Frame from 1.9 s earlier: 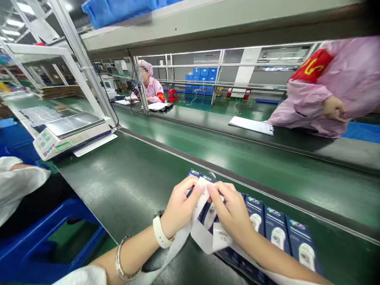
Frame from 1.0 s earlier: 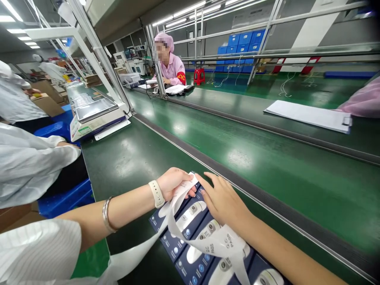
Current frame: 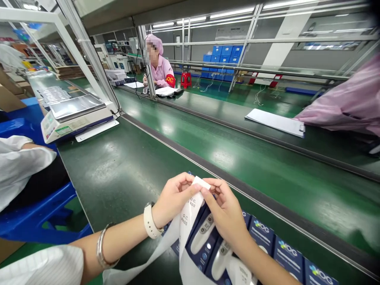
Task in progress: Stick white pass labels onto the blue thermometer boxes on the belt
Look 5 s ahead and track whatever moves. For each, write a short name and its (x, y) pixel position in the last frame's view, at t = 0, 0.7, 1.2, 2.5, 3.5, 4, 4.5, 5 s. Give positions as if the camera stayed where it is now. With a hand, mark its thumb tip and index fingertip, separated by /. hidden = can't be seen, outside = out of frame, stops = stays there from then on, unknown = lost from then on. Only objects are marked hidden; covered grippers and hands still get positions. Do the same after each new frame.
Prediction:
white QC pass label strip: (190, 212) (198, 213) (196, 207) (213, 230) (215, 222) (208, 232) (226, 241) (240, 258)
left hand: (202, 185)/(201, 186) (207, 188)/(202, 198) (209, 184)/(206, 192) (224, 199)/(216, 207) (224, 195)/(225, 206) (219, 199)/(217, 217) (236, 211)/(234, 226) (253, 228)/(244, 233)
right hand: (205, 190)/(202, 184) (212, 193)/(213, 204) (220, 200)/(207, 185) (222, 212)/(222, 204) (236, 212)/(221, 196) (223, 207)/(219, 191) (242, 225)/(238, 209) (254, 242)/(248, 233)

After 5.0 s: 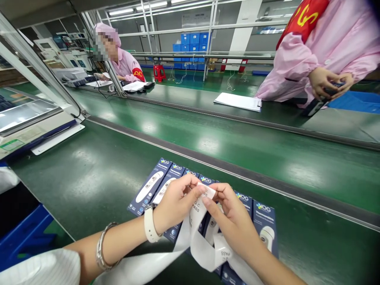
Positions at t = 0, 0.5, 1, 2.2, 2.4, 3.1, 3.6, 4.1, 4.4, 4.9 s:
white QC pass label strip: (197, 212) (201, 206) (203, 202) (215, 219) (215, 220) (224, 212) (219, 211) (213, 213) (231, 223) (245, 233)
left hand: (205, 187)/(201, 193) (208, 182)/(204, 195) (210, 179)/(210, 186) (220, 198)/(222, 192) (221, 194)/(214, 202) (233, 188)/(225, 199) (233, 184)/(225, 195) (221, 184)/(214, 201) (235, 195)/(231, 208) (251, 203)/(238, 216)
right hand: (207, 197)/(205, 193) (218, 182)/(216, 192) (224, 191)/(206, 179) (226, 202)/(223, 193) (223, 207)/(222, 204) (242, 192)/(234, 180) (243, 200)/(225, 189) (227, 185)/(228, 188) (242, 208)/(237, 193) (255, 218)/(252, 223)

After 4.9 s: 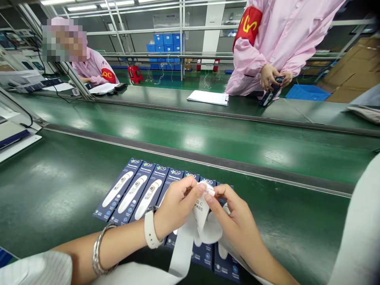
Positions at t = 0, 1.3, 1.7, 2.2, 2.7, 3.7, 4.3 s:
white QC pass label strip: (201, 211) (197, 204) (192, 205) (154, 208) (147, 203) (142, 219) (168, 208)
blue thermometer box: (118, 189) (118, 189) (118, 189) (87, 170) stops
blue thermometer box: (132, 194) (132, 194) (132, 194) (96, 177) stops
blue thermometer box: (149, 199) (149, 199) (149, 199) (105, 185) stops
blue thermometer box: (167, 198) (167, 198) (167, 198) (116, 193) stops
blue thermometer box: (184, 222) (184, 222) (184, 222) (136, 199) (132, 197) stops
blue thermometer box: (205, 237) (205, 237) (205, 237) (146, 212) (147, 208) (150, 200) (150, 200)
blue thermometer box: (227, 241) (227, 241) (227, 223) (160, 231) stops
left hand: (204, 184)/(195, 198) (201, 178)/(201, 194) (194, 176)/(193, 193) (162, 176)/(159, 192) (151, 182)/(158, 183) (157, 196)/(149, 210) (177, 189)/(173, 197)
right hand: (208, 196)/(209, 202) (217, 190)/(206, 180) (231, 181)/(225, 173) (177, 198)/(181, 180) (159, 191)/(160, 183) (184, 194)/(178, 192) (186, 200)/(178, 183)

